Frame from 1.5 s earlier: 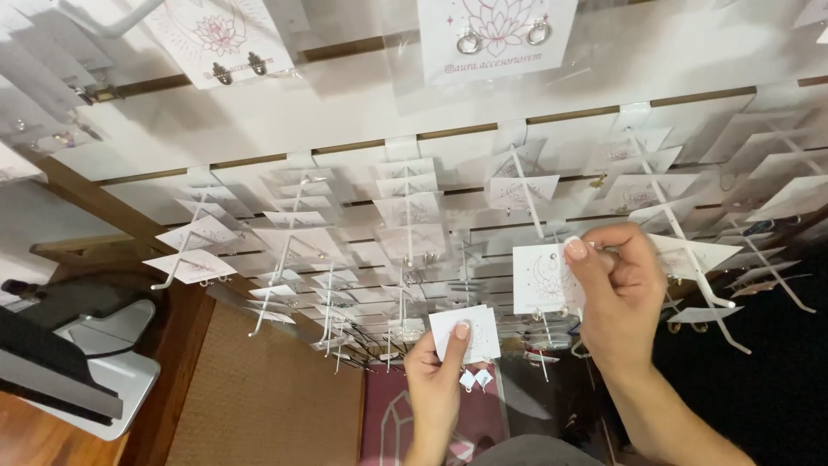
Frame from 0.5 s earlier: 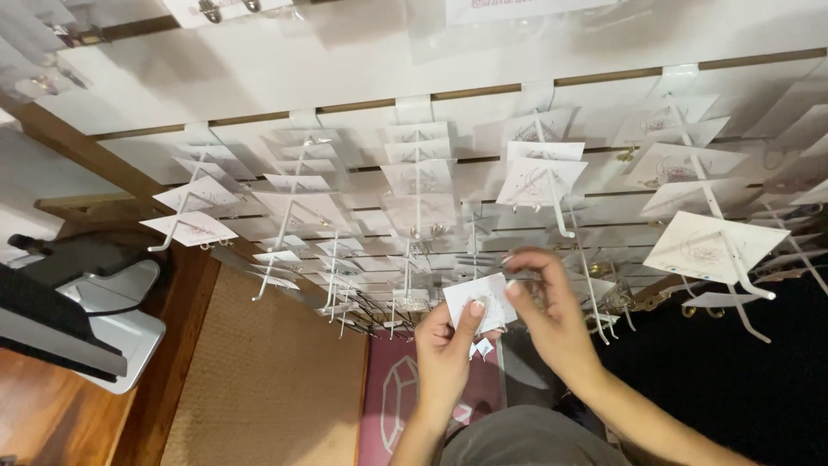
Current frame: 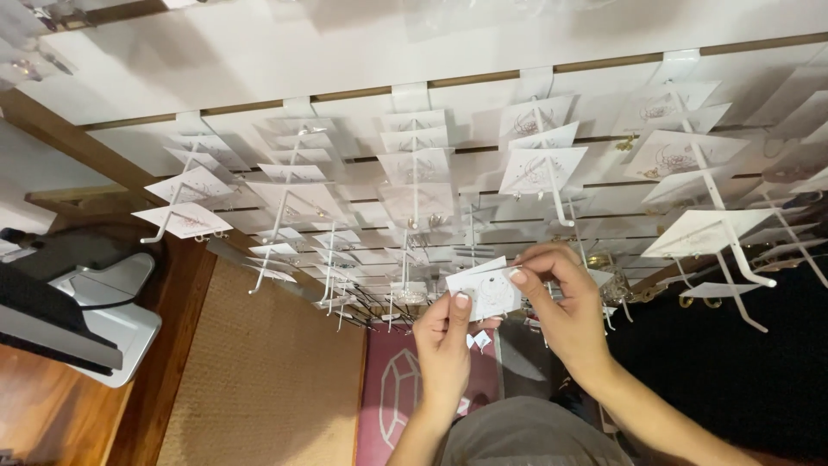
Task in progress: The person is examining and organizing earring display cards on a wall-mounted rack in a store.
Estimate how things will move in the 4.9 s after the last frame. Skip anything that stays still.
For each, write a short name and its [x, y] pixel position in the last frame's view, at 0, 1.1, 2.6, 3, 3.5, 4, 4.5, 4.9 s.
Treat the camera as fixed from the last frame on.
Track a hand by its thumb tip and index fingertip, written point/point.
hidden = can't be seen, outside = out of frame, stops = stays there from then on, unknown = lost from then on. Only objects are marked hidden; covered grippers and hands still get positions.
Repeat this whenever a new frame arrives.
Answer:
small white earring card with lotus print: [493, 294] [558, 245] [535, 190] [544, 185] stops
small white earring card with moon and lotus print: [468, 278] [452, 285] [459, 295] [493, 293] [567, 245] [544, 248] [549, 226] [549, 226]
left hand: [463, 296]/[485, 301] [431, 292]/[458, 290] [437, 298]/[440, 337] [471, 287]/[470, 250] [543, 241]/[533, 202] [527, 242]/[517, 213] [497, 271]/[483, 242] [417, 321]/[419, 308]
right hand: [517, 271]/[518, 280] [606, 216]/[604, 205] [571, 183]/[582, 164] [562, 276]/[587, 246] [600, 244]/[631, 238] [580, 240]/[576, 226] [563, 284]/[598, 239] [536, 297]/[550, 266]

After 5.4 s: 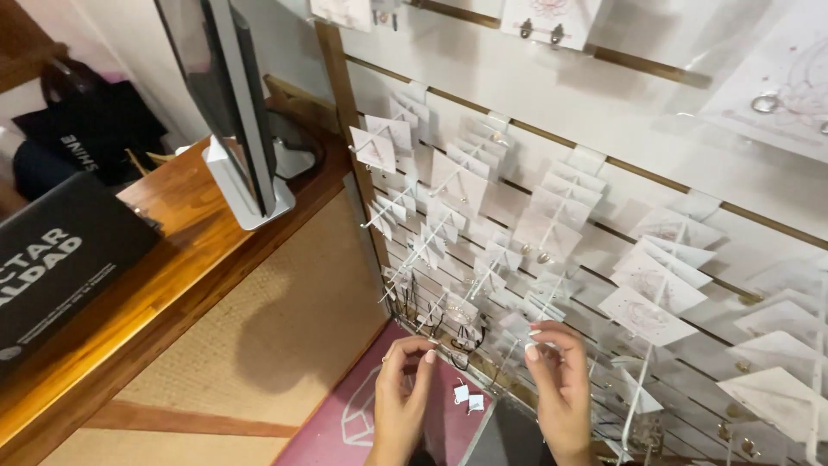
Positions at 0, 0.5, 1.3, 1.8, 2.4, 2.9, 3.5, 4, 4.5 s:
large earring card in clear plastic sleeve: [458, 184] [458, 184] [455, 205] [426, 217] [414, 224] [413, 223] [436, 215] [437, 204] [437, 204]
small white earring card with pink print: [467, 160] [467, 160] [467, 160] [467, 160] [467, 160] [460, 169] [458, 185] [451, 185] [451, 185]
left hand: [430, 354]/[436, 350] [367, 290]/[374, 289] [385, 211]/[395, 209] [372, 208]/[429, 214] [422, 220]/[400, 230] [421, 212]/[426, 237] [427, 210]/[390, 217] [415, 259]/[439, 265] [537, 312]/[551, 312]
right hand: [534, 352]/[535, 340] [484, 307]/[489, 288] [474, 236]/[473, 237] [458, 258]/[452, 266] [513, 221]/[513, 215] [470, 189]/[469, 196] [472, 225]/[477, 221] [494, 279]/[487, 286] [651, 381]/[635, 390]

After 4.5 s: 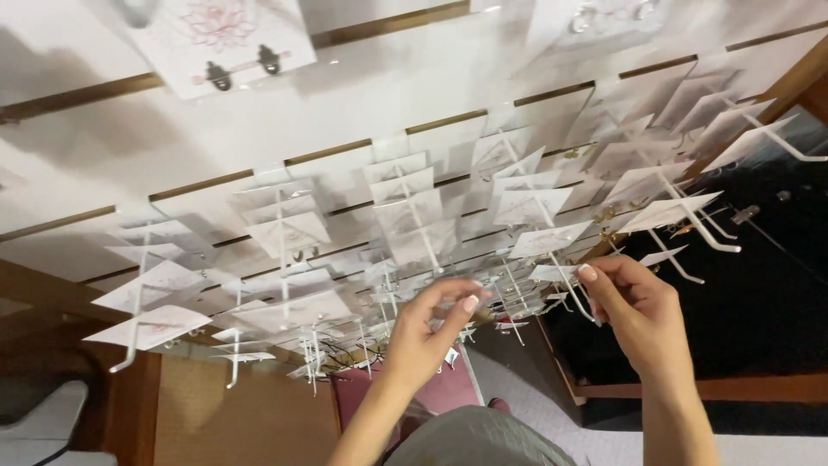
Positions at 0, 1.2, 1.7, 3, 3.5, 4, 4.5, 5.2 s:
small cream card with gold earrings: [669, 212] [668, 246] [685, 252] [680, 245] [686, 240] [690, 240] [699, 233] [669, 213]
small white card with gold earrings: [647, 183] [647, 183] [659, 212] [668, 206] [668, 206] [668, 206] [645, 193] [656, 169]
left hand: [475, 303]/[482, 290] [719, 288]/[683, 243] [692, 268]/[682, 259] [688, 256]/[680, 269] [681, 253]/[668, 264] [677, 257]/[669, 250] [674, 251]/[661, 232] [646, 252]/[604, 223]
right hand: [586, 269]/[581, 285] [680, 193]/[668, 173] [674, 196]/[660, 189] [652, 124]/[627, 124] [677, 120]/[671, 104] [669, 144]/[657, 125] [660, 183]/[654, 184] [752, 218]/[723, 200]

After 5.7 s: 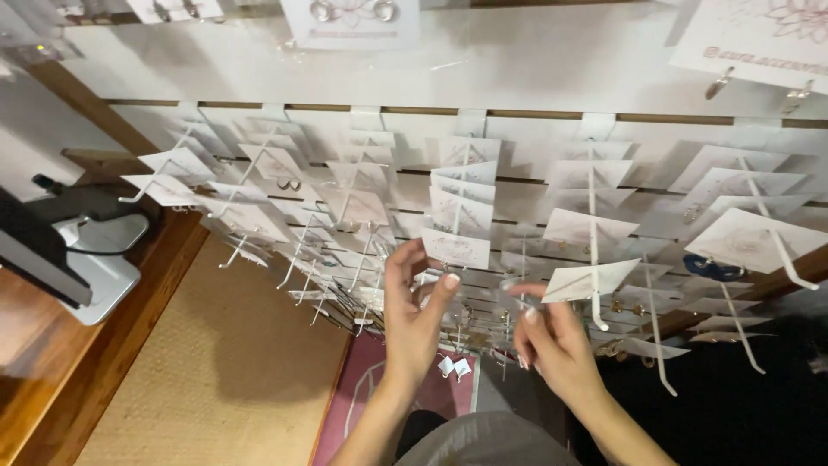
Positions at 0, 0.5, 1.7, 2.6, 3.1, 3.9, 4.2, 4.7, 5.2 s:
left hand: [452, 279]/[420, 242] [447, 245]/[452, 243] [451, 252]/[455, 245] [452, 262]/[448, 259] [453, 271]/[445, 265] [385, 265]/[385, 254] [323, 273]/[317, 269] [251, 288]/[245, 285] [288, 288]/[288, 279]
right hand: [528, 310]/[508, 295] [496, 233]/[485, 224] [504, 208]/[495, 201] [501, 202]/[494, 202] [518, 212]/[516, 204] [490, 264]/[484, 260] [439, 287]/[433, 275] [375, 269]/[373, 261] [356, 280]/[360, 267]

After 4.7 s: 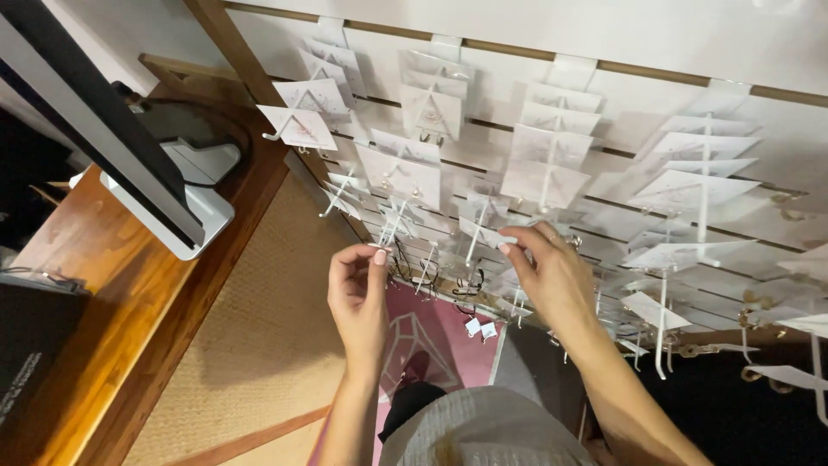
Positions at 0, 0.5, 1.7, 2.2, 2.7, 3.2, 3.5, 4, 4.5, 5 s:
small white card with silver hoop earrings: hidden hidden [380, 202] [380, 202] [380, 211] [357, 227] [350, 240] [311, 230] [313, 230] [328, 231]
left hand: [382, 253]/[375, 249] [420, 258]/[421, 248] [353, 213]/[361, 210] [317, 210]/[326, 206] [346, 251]/[348, 250] [386, 273]/[398, 250] [371, 285]/[384, 270] [347, 294]/[363, 283] [357, 278]/[365, 277] [362, 272]/[367, 270]
right hand: [505, 248]/[502, 237] [479, 255]/[482, 241] [538, 238]/[529, 211] [485, 213]/[491, 207] [418, 238]/[425, 227] [406, 235]/[413, 241] [393, 245]/[399, 249] [379, 247]/[378, 252] [379, 244]/[378, 256] [387, 245]/[389, 259]

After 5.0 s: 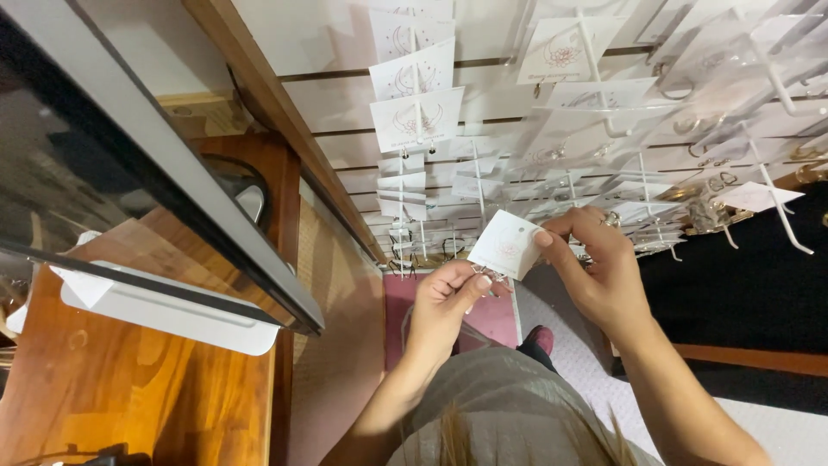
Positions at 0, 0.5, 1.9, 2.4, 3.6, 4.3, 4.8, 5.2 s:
large earring card in clear plastic sleeve: [590, 137] [590, 137] [590, 137] [590, 137] [590, 137] [590, 137] [589, 157] [610, 178]
small white card with silver hoop earrings: [506, 245] [513, 239] [545, 220] [566, 224] [493, 253] [496, 204] hidden hidden
left hand: [492, 277]/[493, 273] [499, 269]/[493, 277] [516, 243]/[525, 253] [551, 262]/[557, 262] [478, 241]/[474, 267] [483, 229]/[469, 213] [542, 181]/[530, 171] [560, 189]/[545, 202]
right hand: [537, 234]/[540, 249] [545, 233]/[546, 241] [575, 217]/[573, 233] [596, 211]/[596, 226] [507, 233]/[511, 237] [554, 219]/[549, 201] [622, 158]/[614, 156] [649, 162]/[641, 182]

